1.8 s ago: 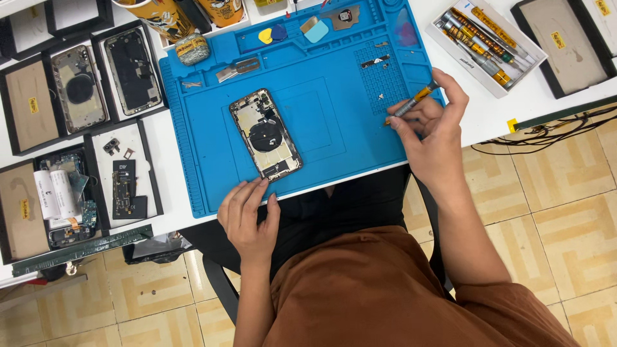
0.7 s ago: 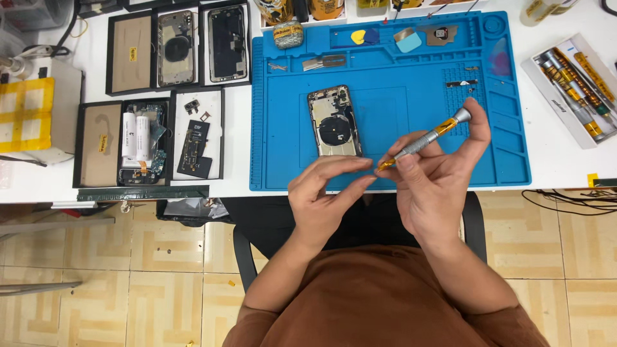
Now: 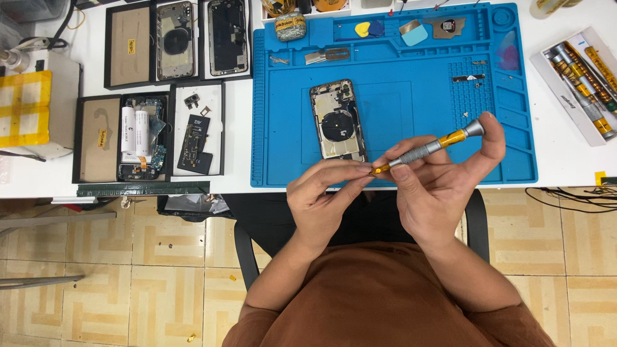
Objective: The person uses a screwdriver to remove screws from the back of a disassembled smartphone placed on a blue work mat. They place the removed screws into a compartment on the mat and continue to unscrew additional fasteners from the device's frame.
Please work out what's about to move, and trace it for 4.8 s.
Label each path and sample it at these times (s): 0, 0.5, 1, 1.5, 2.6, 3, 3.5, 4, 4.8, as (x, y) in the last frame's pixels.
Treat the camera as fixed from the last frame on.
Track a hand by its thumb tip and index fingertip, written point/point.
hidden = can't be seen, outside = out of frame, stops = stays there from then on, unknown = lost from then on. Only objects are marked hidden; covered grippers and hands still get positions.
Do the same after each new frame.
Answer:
silver screwdriver with gold band and tip: (429, 148) (432, 153) (431, 153) (432, 153) (433, 153) (434, 154) (435, 156) (384, 145) (343, 154)
left hand: (374, 184)/(366, 176) (374, 186)/(366, 181) (374, 185)/(367, 181) (373, 185)/(366, 180) (375, 185)/(367, 179) (375, 184)/(368, 179) (376, 186)/(367, 178) (350, 194)/(340, 183) (351, 194)/(341, 177)
right hand: (396, 168)/(475, 125) (399, 173)/(480, 131) (400, 173)/(479, 129) (400, 174)/(479, 133) (400, 171)/(480, 133) (399, 172)/(483, 135) (399, 174)/(487, 138) (362, 165)/(408, 131) (340, 169)/(355, 132)

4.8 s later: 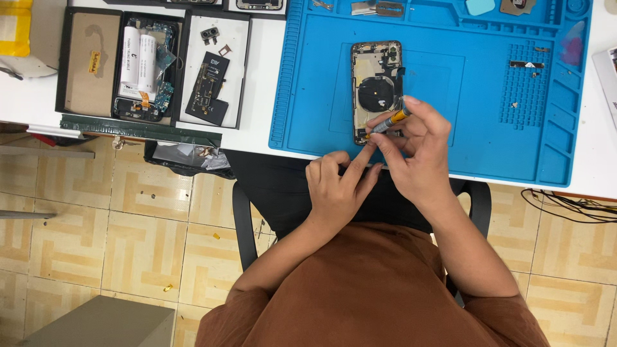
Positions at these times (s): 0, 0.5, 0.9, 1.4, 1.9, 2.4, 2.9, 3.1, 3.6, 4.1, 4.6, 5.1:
silver screwdriver with gold band and tip: (388, 123) (382, 128) (379, 131) (379, 129) (371, 125) (513, 138) (565, 136) (570, 135) (491, 136) (495, 140) (493, 145) (493, 144)
left hand: (378, 169)/(374, 149) (379, 171)/(374, 152) (378, 171)/(373, 152) (378, 169)/(373, 152) (376, 166)/(372, 153) (380, 172)/(387, 158) (400, 184)/(410, 183) (406, 184)/(416, 183) (424, 174)/(420, 160) (423, 168)/(419, 163) (425, 175)/(420, 168) (424, 172)/(419, 168)
right hand: (376, 140)/(411, 100) (374, 143)/(391, 112) (371, 145)/(382, 120) (375, 142)/(376, 124) (367, 143)/(369, 125) (470, 151)/(568, 123) (526, 146)/outside (526, 146)/outside (471, 158)/(544, 110) (466, 160)/(552, 119) (466, 167)/(550, 121) (460, 165)/(550, 122)

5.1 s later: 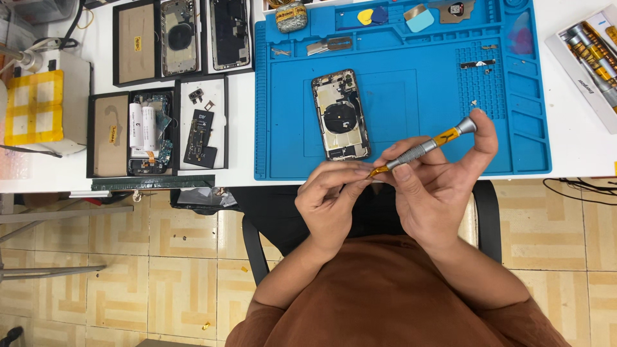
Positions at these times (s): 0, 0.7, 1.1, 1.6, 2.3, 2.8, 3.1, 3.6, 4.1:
silver screwdriver with gold band and tip: (424, 148) (413, 143) (348, 143) (342, 147) (332, 155) (335, 154) (333, 153) (380, 129) (433, 102)
left hand: (372, 182)/(364, 180) (356, 185)/(350, 176) (359, 189)/(344, 170) (362, 191)/(344, 169) (359, 192)/(345, 172) (360, 190)/(345, 171) (360, 192)/(346, 176) (358, 186)/(345, 176) (361, 186)/(351, 167)
right hand: (399, 171)/(468, 120) (388, 164)/(453, 120) (344, 162)/(364, 119) (342, 163)/(353, 128) (334, 168)/(326, 150) (339, 167)/(327, 156) (335, 169)/(322, 157) (333, 166)/(319, 155) (415, 135)/(465, 82)

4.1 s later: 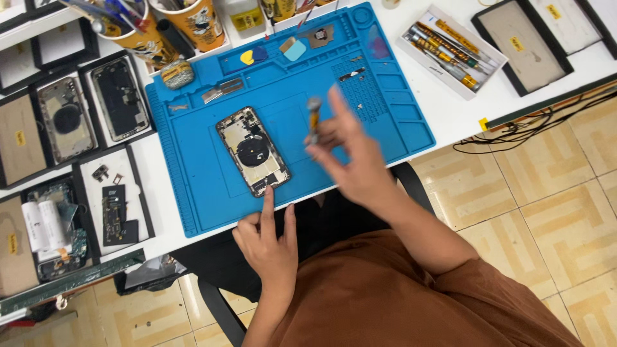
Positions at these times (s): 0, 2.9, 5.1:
left hand: (289, 210)/(271, 197) (263, 198)/(254, 184) (413, 325)/(462, 322)

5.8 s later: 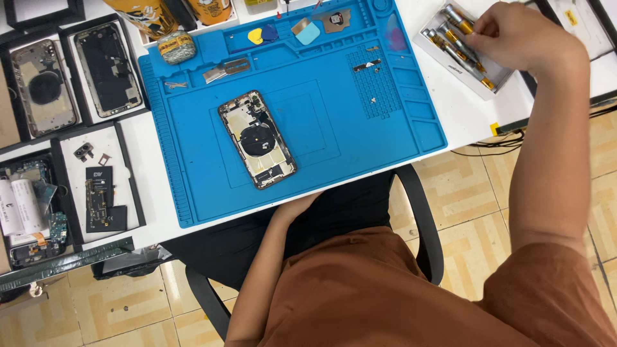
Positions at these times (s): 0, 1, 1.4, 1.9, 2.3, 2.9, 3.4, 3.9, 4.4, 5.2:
gray-handled screwdriver with gold band: (465, 35) (412, 96) (412, 96) (413, 98) (413, 96) (426, 95) (480, 46) hidden hidden hidden
metal tweezers with orange end: hidden hidden hidden hidden hidden hidden hidden (488, 32) (441, 117) (422, 127)
left hand: (336, 190)/(343, 196) (335, 189)/(336, 191) (334, 190)/(333, 190) (331, 190)/(330, 188) (330, 190)/(326, 186) (331, 199)/(326, 191) (348, 198)/(349, 198) (343, 193)/(343, 193) (337, 190)/(336, 189) (336, 190)/(334, 189)
right hand: (469, 44)/(478, 44) (392, 102)/(401, 95) (392, 102)/(399, 96) (392, 103)/(399, 96) (392, 102)/(399, 96) (405, 100)/(413, 94) (483, 54)/(481, 48) (506, 48)/(502, 38) (409, 134)/(419, 121) (391, 118)/(385, 107)

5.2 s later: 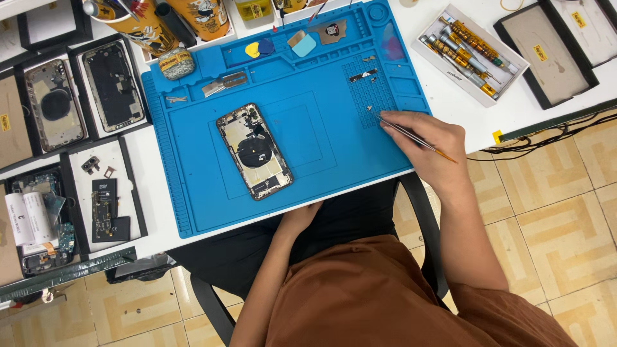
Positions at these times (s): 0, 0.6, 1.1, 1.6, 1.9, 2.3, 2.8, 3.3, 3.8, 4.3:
metal tweezers with orange end: (417, 140) (414, 140) (413, 140) (413, 135) (416, 140) (376, 152) (313, 162) (307, 165) (299, 166) (295, 166)
left hand: (337, 199)/(335, 198) (336, 200)/(334, 198) (336, 201)/(333, 198) (332, 199)/(329, 196) (324, 213)/(323, 209) (301, 251)/(303, 245) (248, 211)/(245, 205) (252, 206)/(252, 193) stops
right hand: (386, 130)/(380, 120) (385, 132)/(377, 122) (384, 131)/(376, 123) (380, 126)/(375, 121) (383, 136)/(380, 125) (341, 161)/(333, 150) (281, 174)/(275, 176) (275, 177)/(271, 178) (270, 176)/(265, 181) (268, 179)/(264, 183)

